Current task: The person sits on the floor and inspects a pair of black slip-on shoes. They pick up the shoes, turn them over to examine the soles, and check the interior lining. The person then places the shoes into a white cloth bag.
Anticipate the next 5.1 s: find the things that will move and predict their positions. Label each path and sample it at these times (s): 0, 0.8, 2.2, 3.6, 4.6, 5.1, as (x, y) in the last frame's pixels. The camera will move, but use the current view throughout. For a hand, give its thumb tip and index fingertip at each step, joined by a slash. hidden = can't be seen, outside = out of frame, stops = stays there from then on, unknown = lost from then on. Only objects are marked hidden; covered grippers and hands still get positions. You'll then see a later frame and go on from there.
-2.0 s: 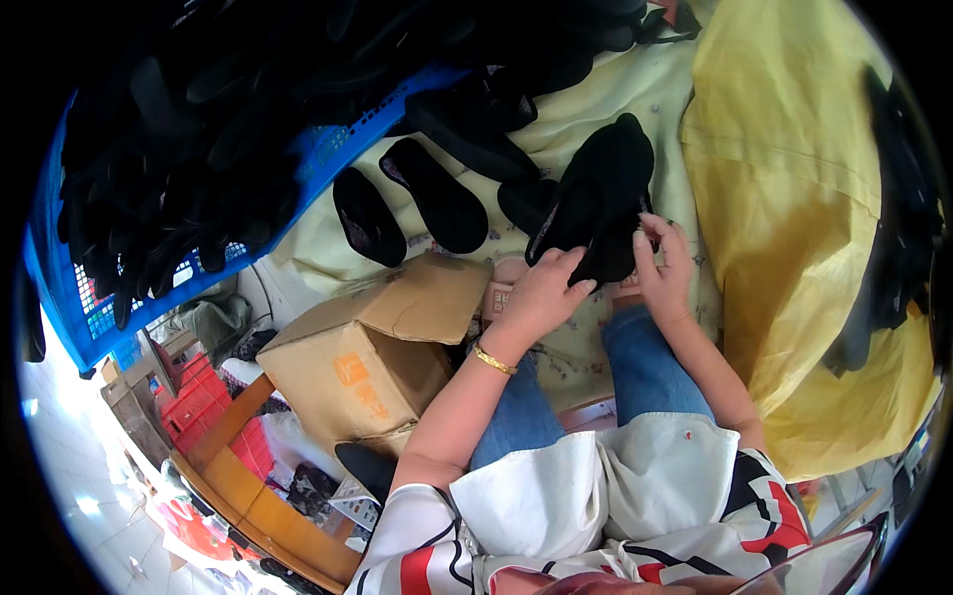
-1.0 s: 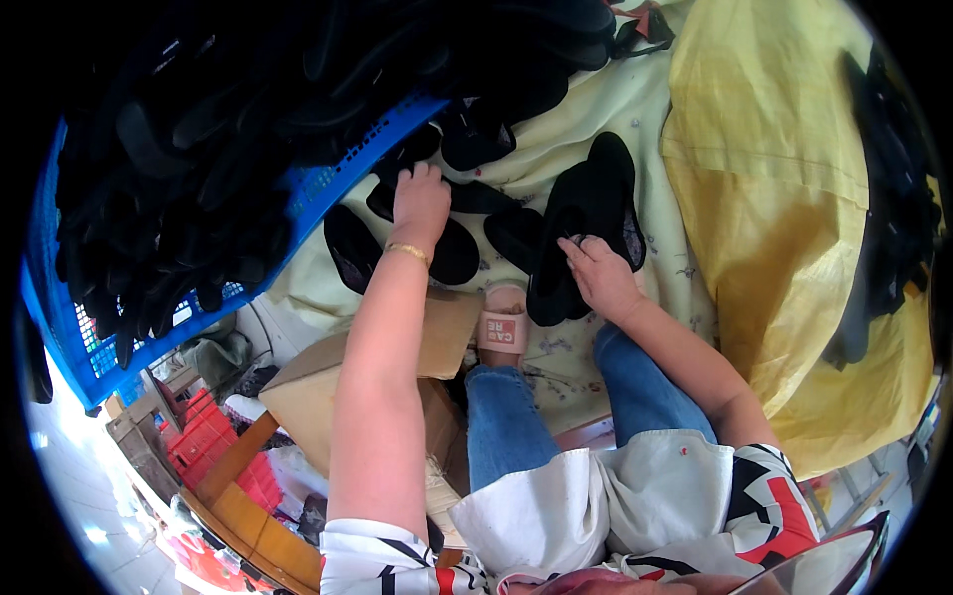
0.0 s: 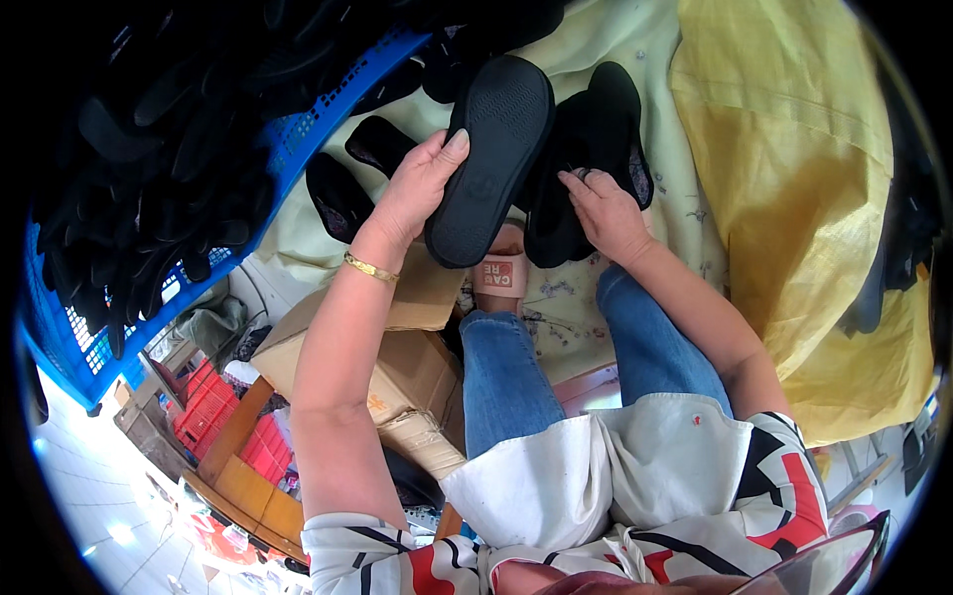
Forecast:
black slip-on shoe: (488, 161) (538, 162) (532, 164) (550, 159) (550, 159) hidden
black slip-on shoe: (384, 149) (384, 149) (413, 185) (514, 168) (516, 167) (510, 158)
black slip-on shoe: (340, 196) (340, 196) (340, 196) (358, 194) (422, 186) (415, 182)
left hand: (465, 132)/(485, 141) (501, 170)/(500, 173) (381, 150)/(418, 136) (371, 194)/(364, 190) (359, 190)/(412, 165) (371, 192)/(412, 173)
right hand: (576, 199)/(564, 174) (539, 225)/(522, 192) (544, 228)/(521, 198) (543, 239)/(518, 215) stops

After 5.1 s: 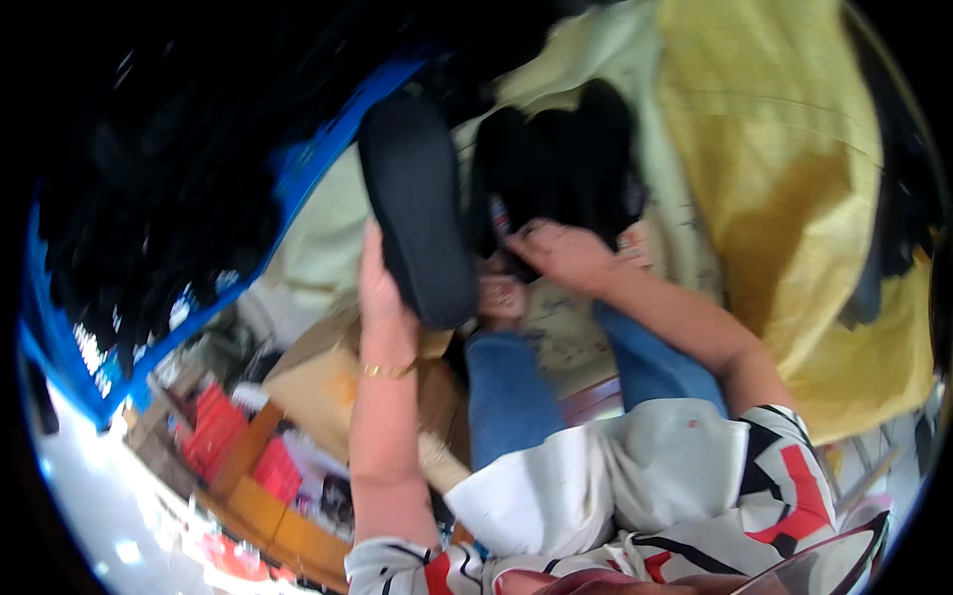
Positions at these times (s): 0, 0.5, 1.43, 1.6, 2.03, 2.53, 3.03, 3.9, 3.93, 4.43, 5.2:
black slip-on shoe: (506, 181) (507, 203) (507, 203) (507, 203) (507, 203) hidden hidden hidden hidden hidden hidden
black slip-on shoe: (417, 208) (438, 200) (438, 200) (438, 200) (438, 200) hidden hidden hidden hidden hidden hidden
black slip-on shoe: hidden (406, 489) (406, 489) (406, 489) (406, 489) (406, 489) (406, 489) (404, 466) (405, 466) (431, 555) outside
left hand: (376, 219)/(414, 200) (474, 305)/(469, 282) outside outside outside outside outside (399, 448)/(404, 444) (390, 449)/(397, 444) (390, 554)/(400, 538) (486, 594)/outside
right hand: (542, 260)/(515, 237) (569, 251)/(562, 235) (772, 425)/(758, 413) (759, 457)/(746, 442) (666, 526)/(664, 522) (653, 525)/(653, 522) (717, 484)/(719, 472) (719, 459)/(719, 441) (717, 461)/(718, 443) (716, 473)/(717, 455) (645, 561)/(645, 556)

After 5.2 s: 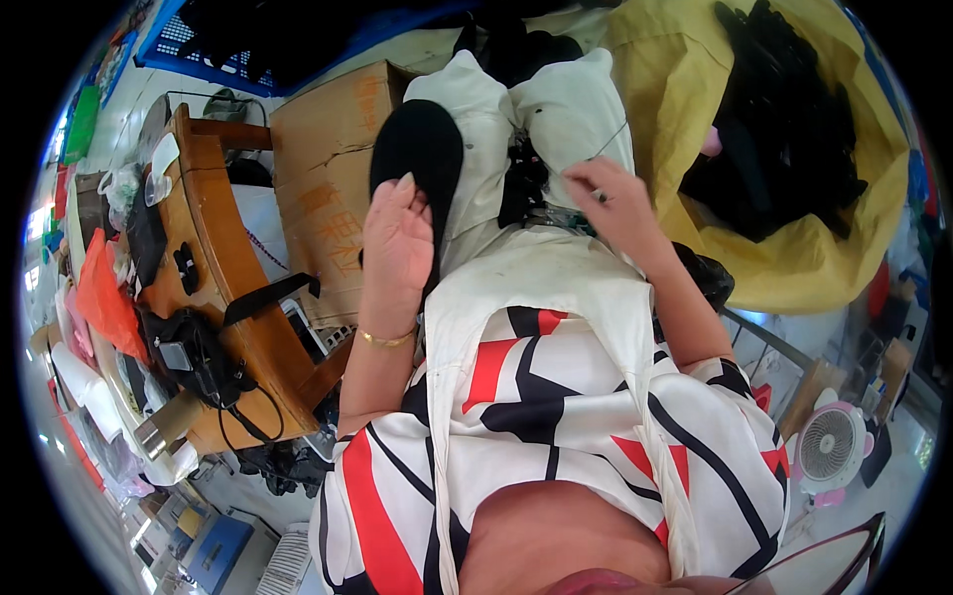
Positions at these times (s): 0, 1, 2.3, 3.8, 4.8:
black slip-on shoe: (412, 190) (464, 179) (460, 187) stops
small black fabric bow: hidden (539, 204) (531, 213) (524, 263) (529, 267)
sewing needle with black thread: hidden hidden (551, 189) (534, 254) hidden
left hand: (404, 183)/(399, 190) (483, 221)/(469, 195) (527, 221)/(528, 208) (516, 268)/(522, 250) (521, 276)/(521, 257)
right hand: (575, 184)/(574, 175) (553, 197)/(544, 201) (550, 202)/(551, 213) (566, 258)/(546, 253) (550, 267)/(543, 267)

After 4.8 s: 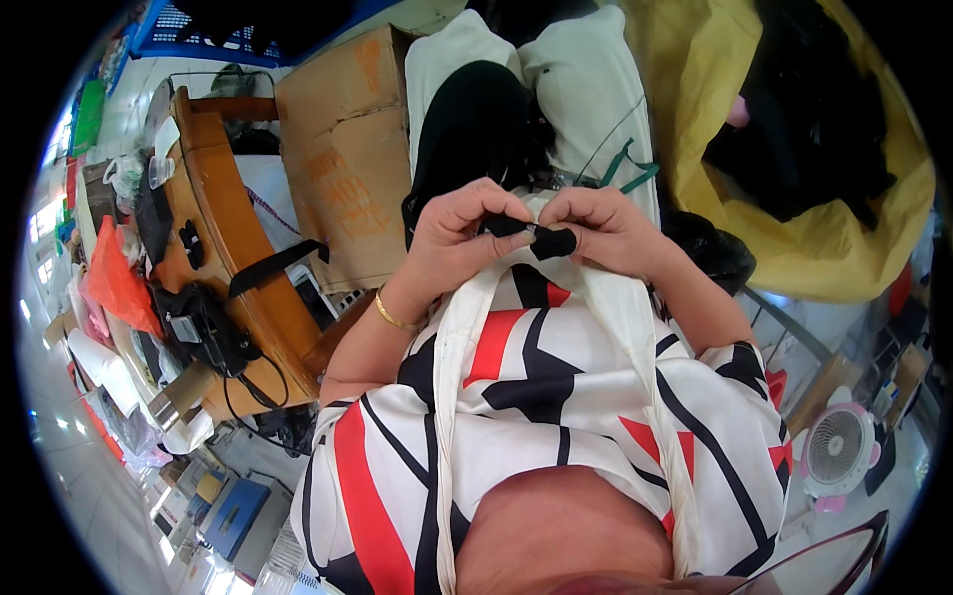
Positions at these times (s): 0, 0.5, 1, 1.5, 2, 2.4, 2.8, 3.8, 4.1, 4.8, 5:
small black fabric bow: (530, 234) (527, 227) (523, 223) (526, 212) (510, 194) (516, 179) (497, 144) (475, 146) stops
sewing needle with black thread: hidden hidden hidden hidden hidden hidden (517, 109) (490, 130) stops
left hand: (521, 243)/(521, 223) (525, 232)/(530, 215) (535, 238)/(537, 216) (540, 222)/(545, 206) (512, 202)/(512, 194) (488, 175)/(490, 161) (472, 146)/(482, 125) (473, 131)/(472, 128) (473, 131)/(472, 123) (482, 140)/(484, 137) (474, 135)/(478, 132)
right hand: (553, 234)/(546, 234) (542, 223)/(533, 206) (547, 239)/(556, 236) (575, 176)/(571, 195) (794, 148)/(787, 146) (542, 178)/(542, 166) (517, 143)/(516, 137) (514, 142)/(509, 139) (515, 144)/(512, 140) stops

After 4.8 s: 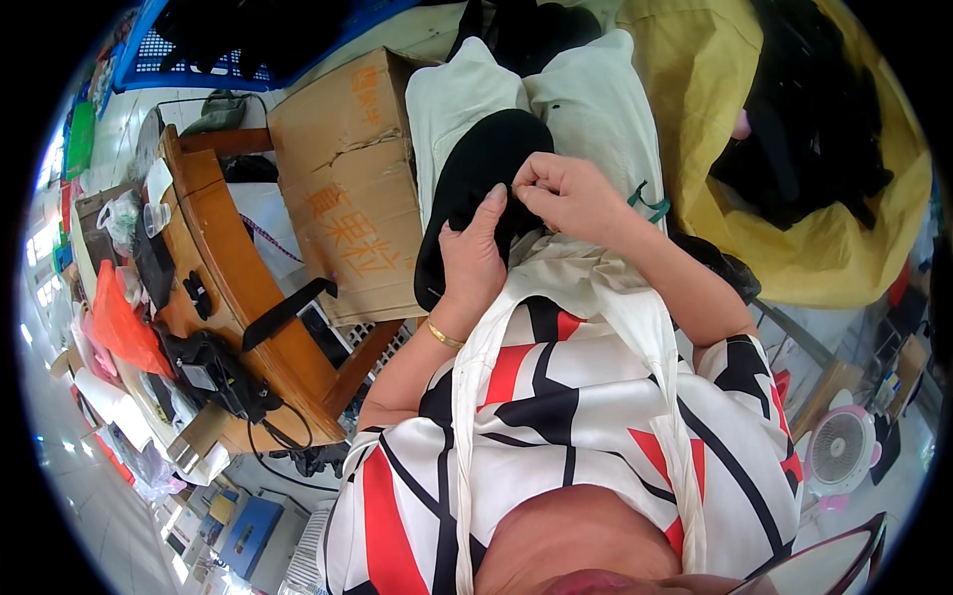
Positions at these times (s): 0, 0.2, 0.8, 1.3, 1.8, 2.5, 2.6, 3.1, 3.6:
black slip-on shoe: (479, 201) (477, 200) (478, 201) (479, 201) (485, 203) (483, 211) (484, 215) (503, 195) (578, 191)
small black fabric bow: (493, 204) (491, 198) (490, 198) (492, 199) (497, 202) (495, 208) (498, 211) (518, 198) (523, 192)
sewing needle with black thread: (511, 187) (509, 185) (508, 185) (508, 184) (514, 188) (503, 179) (509, 180) (588, 155) (628, 210)
left hand: (497, 191)/(497, 184) (488, 185)/(491, 178) (490, 182)/(488, 177) (490, 185)/(487, 171) (498, 187)/(496, 174) (511, 198)/(516, 190) (519, 200)/(525, 200) (542, 210)/(525, 196) (556, 187)/(554, 201)
right hand: (526, 194)/(526, 196) (526, 195)/(526, 194) (530, 200)/(524, 193) (532, 204)/(523, 201) (532, 200)/(528, 201) (522, 198)/(528, 185) (534, 185)/(539, 171) (597, 139)/(593, 151) (644, 182)/(641, 191)

